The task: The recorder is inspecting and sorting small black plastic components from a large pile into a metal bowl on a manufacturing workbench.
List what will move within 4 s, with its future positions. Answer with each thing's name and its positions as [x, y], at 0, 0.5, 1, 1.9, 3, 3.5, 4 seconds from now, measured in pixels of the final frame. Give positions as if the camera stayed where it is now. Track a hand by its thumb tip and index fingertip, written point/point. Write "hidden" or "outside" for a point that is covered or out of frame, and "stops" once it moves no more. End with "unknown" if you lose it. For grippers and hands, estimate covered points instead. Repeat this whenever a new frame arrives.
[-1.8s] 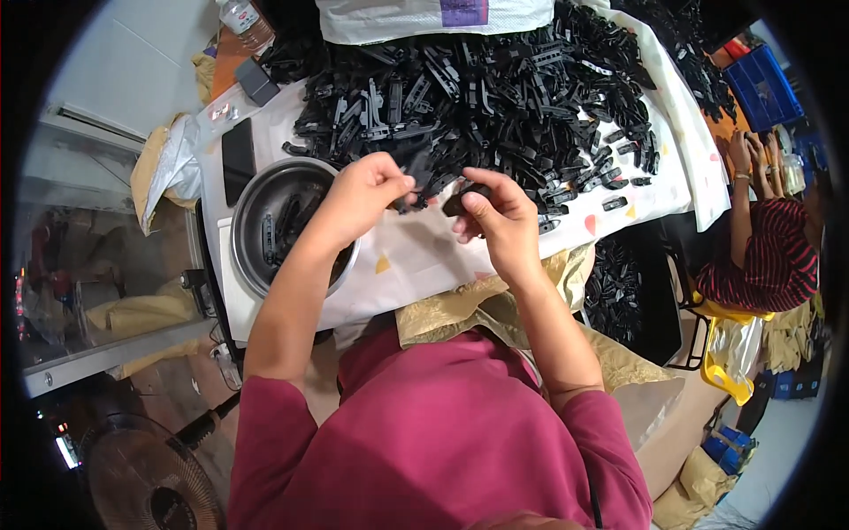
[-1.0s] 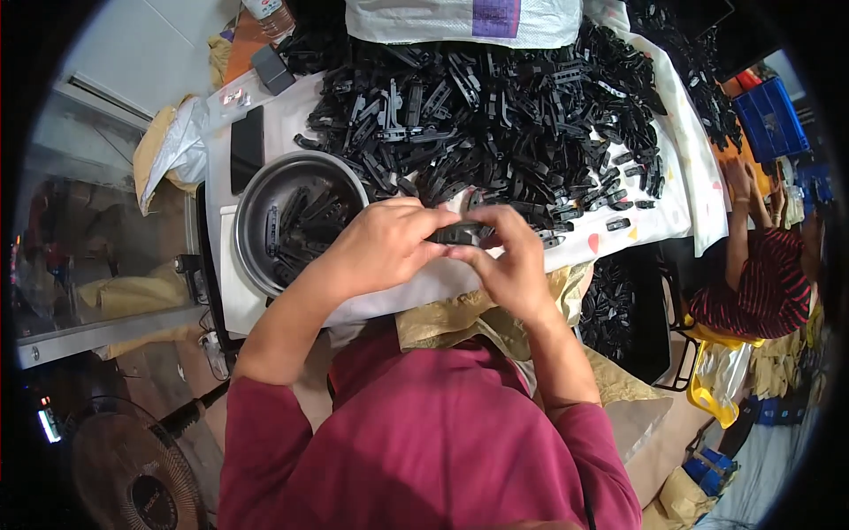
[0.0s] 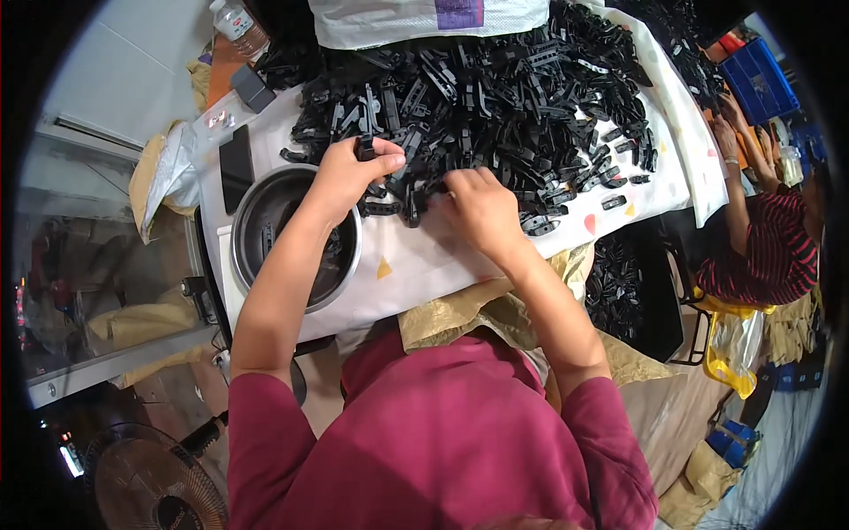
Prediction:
long black plastic clip part: hidden [452, 181] [427, 209] hidden hidden hidden hidden
short black plastic lever: [435, 188] [445, 198] [432, 229] hidden hidden hidden hidden
bunch of black plastic parts: [365, 147] [388, 211] [371, 227] [391, 162] [388, 187] [386, 217] [384, 221]
long black plastic clip part: hidden hidden hidden hidden [439, 181] [447, 185] [443, 203]
short black plastic lever: hidden hidden hidden [414, 210] [452, 200] [457, 202] [446, 227]
left hand: [403, 166]/[397, 154] [436, 210]/[430, 168] [420, 243]/[419, 189] [389, 167]/[394, 154] [433, 190]/[427, 167] [429, 244]/[415, 203] [422, 241]/[424, 191]
right hand: [449, 197]/[449, 182] [457, 215]/[462, 191] [443, 242]/[457, 189] [414, 225]/[432, 214] [473, 205]/[480, 193] [469, 220]/[478, 189] [460, 233]/[456, 207]

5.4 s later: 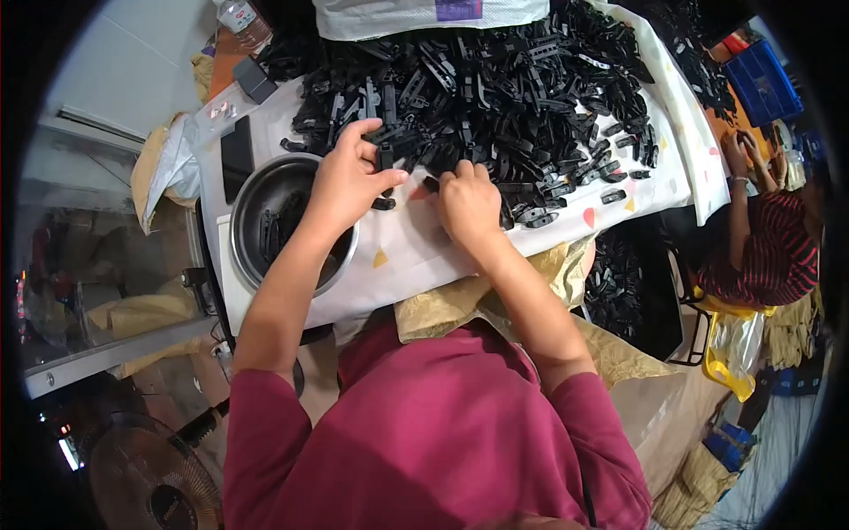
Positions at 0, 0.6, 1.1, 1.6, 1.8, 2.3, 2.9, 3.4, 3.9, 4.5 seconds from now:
long black plastic clip part: [385, 156] [429, 174] [419, 186] hidden hidden hidden hidden hidden hidden hidden
long black plastic clip part: hidden hidden hidden [352, 106] [344, 112] [416, 172] [431, 183] hidden hidden hidden
short black plastic lever: hidden hidden hidden hidden [466, 189] [461, 171] [438, 199] hidden hidden hidden
long black plastic clip part: hidden hidden hidden hidden hidden hidden hidden hidden [358, 107] [429, 166]
left hand: [397, 176]/[387, 155] [387, 170]/[415, 153] [414, 202]/[412, 165] [371, 112]/[353, 116] [374, 117]/[356, 112] [410, 147]/[411, 145] [434, 214]/[418, 178] [338, 114]/[349, 116] [381, 113]/[372, 108] [416, 164]/[427, 162]
right hand: [444, 192]/[450, 185] [445, 206]/[454, 192] [426, 219]/[450, 184] [477, 192]/[486, 188] [459, 200]/[471, 192] [456, 197]/[459, 178] [457, 209]/[463, 169] [467, 190]/[487, 159] [458, 192]/[446, 182] [451, 197]/[447, 169]

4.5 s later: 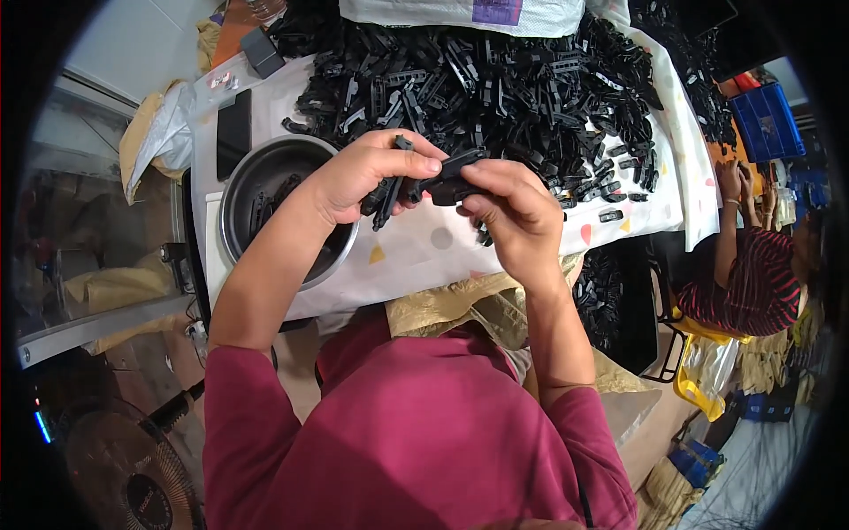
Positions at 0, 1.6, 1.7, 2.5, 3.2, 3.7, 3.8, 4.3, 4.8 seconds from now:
long black plastic clip part: hidden hidden hidden [457, 172] [444, 191] hidden hidden hidden hidden
short black plastic lever: hidden [469, 163] [472, 163] [473, 202] [450, 206] hidden hidden hidden hidden
left hand: [435, 164]/[443, 162] [410, 119]/[417, 111] [410, 120]/[417, 111] [457, 224]/[469, 152] [453, 230]/[455, 136] [360, 118]/[363, 97] [377, 98]/[370, 93] [384, 106]/[382, 96] [381, 91]/[386, 93]
right hand: [466, 202]/[467, 173] [477, 176]/[473, 156] [481, 174]/[477, 151] [478, 214]/[488, 181] [456, 213]/[479, 182] [471, 231]/[493, 202] [470, 232]/[486, 213] [467, 208]/[485, 199] [471, 217]/[487, 206]

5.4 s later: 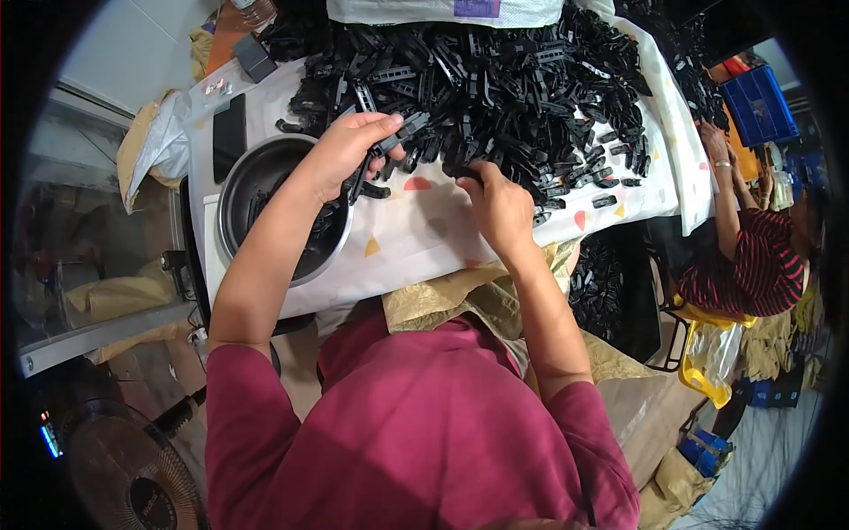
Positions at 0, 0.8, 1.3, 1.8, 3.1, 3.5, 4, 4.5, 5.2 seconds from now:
long black plastic clip part: [401, 134] [445, 175] [408, 209] hidden hidden hidden hidden hidden hidden
short black plastic lever: [462, 171] [439, 193] [411, 220] hidden hidden hidden hidden hidden hidden
short black plastic lever: hidden hidden hidden [460, 170] [433, 207] hidden hidden hidden hidden
long black plastic clip part: hidden hidden hidden hidden hidden hidden hidden [460, 183] [345, 218]
short black plastic lever: hidden hidden hidden hidden hidden [499, 221] [491, 213] [448, 205] [347, 222]
left hand: [398, 118]/[401, 137] [439, 206]/[438, 170] [388, 235]/[393, 199] [402, 149]/[389, 147] [418, 221]/[420, 170] [356, 118]/[366, 106] [399, 130]/[394, 134] [452, 190]/[456, 179] [339, 239]/[345, 203]
right hand: [467, 183]/[477, 173] [446, 199]/[464, 177] [439, 218]/[455, 175] [473, 184]/[469, 166] [439, 225]/[460, 187] [596, 170]/[593, 143] [489, 230]/[496, 215] [461, 216]/[472, 194] [501, 188]/[518, 159]

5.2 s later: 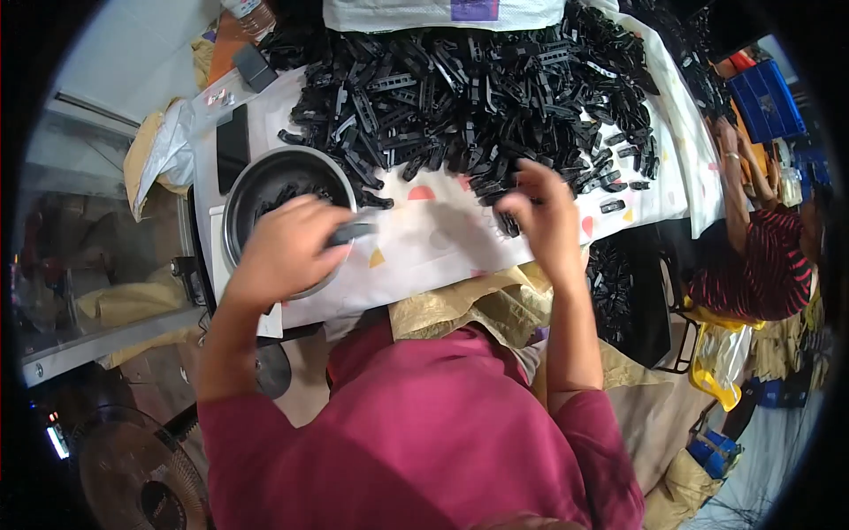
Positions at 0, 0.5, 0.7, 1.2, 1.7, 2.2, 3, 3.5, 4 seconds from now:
long black plastic clip part: hidden hidden hidden [448, 162] [470, 193] [430, 175] hidden hidden hidden
short black plastic lever: hidden hidden hidden [465, 193] [468, 212] [436, 188] hidden hidden hidden
long black plastic clip part: hidden hidden hidden hidden hidden hidden [449, 128] [487, 177] [472, 202]
short black plastic lever: hidden hidden hidden hidden hidden hidden [517, 216] [488, 203] [471, 215]
left hand: [343, 253]/[347, 217] [401, 146]/[400, 135] [406, 146]/[396, 137] [422, 136]/[438, 137] [466, 235]/[463, 180] [419, 163]/[431, 143] [463, 146]/[447, 131] [494, 175]/[492, 171] [467, 235]/[471, 194]
right hand: [506, 197]/[523, 167] [498, 199]/[501, 198] [493, 207]/[498, 205] [486, 194]/[483, 187] [482, 232]/[512, 197] [467, 233]/[497, 193] [526, 213]/[525, 192] [499, 222]/[517, 198] [485, 224]/[502, 187]

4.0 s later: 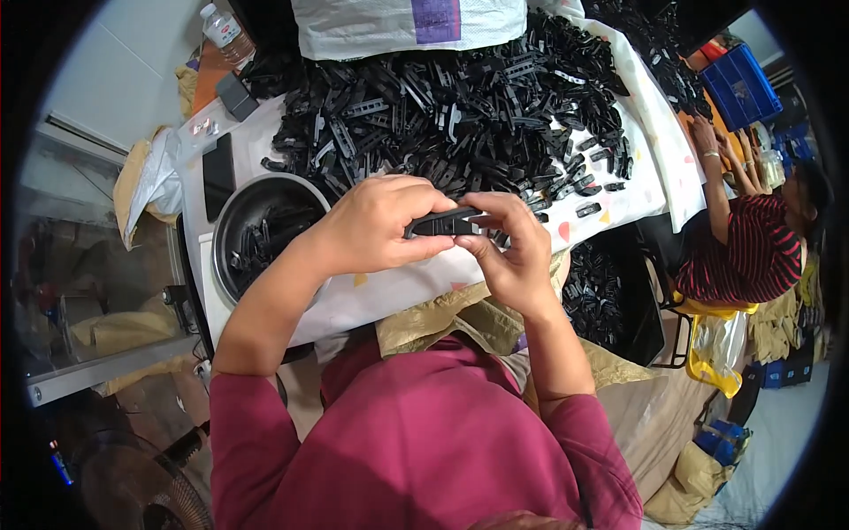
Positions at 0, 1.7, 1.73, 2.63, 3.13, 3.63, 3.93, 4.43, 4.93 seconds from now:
long black plastic clip part: hidden hidden hidden [380, 153] [384, 152] [376, 171] hidden hidden hidden
short black plastic lever: hidden hidden hidden [451, 208] [464, 191] [472, 207] [464, 210] [465, 207] [433, 218]
long black plastic clip part: hidden hidden hidden hidden hidden hidden hidden [334, 128] [434, 201]
left hand: [442, 247]/[443, 208] [423, 215]/[434, 175] [430, 220]/[435, 180] [376, 144]/[378, 116] [391, 162]/[372, 103] [367, 161]/[369, 129] [360, 160]/[331, 154] [357, 134]/[348, 132] [428, 236]/[420, 197]
right hand: [458, 235]/[472, 199] [456, 225]/[463, 202] [456, 226]/[463, 203] [470, 215]/[465, 200] [446, 198]/[453, 174] [435, 204]/[438, 190] [458, 215]/[455, 207] [468, 212]/[469, 199] [437, 232]/[453, 206]

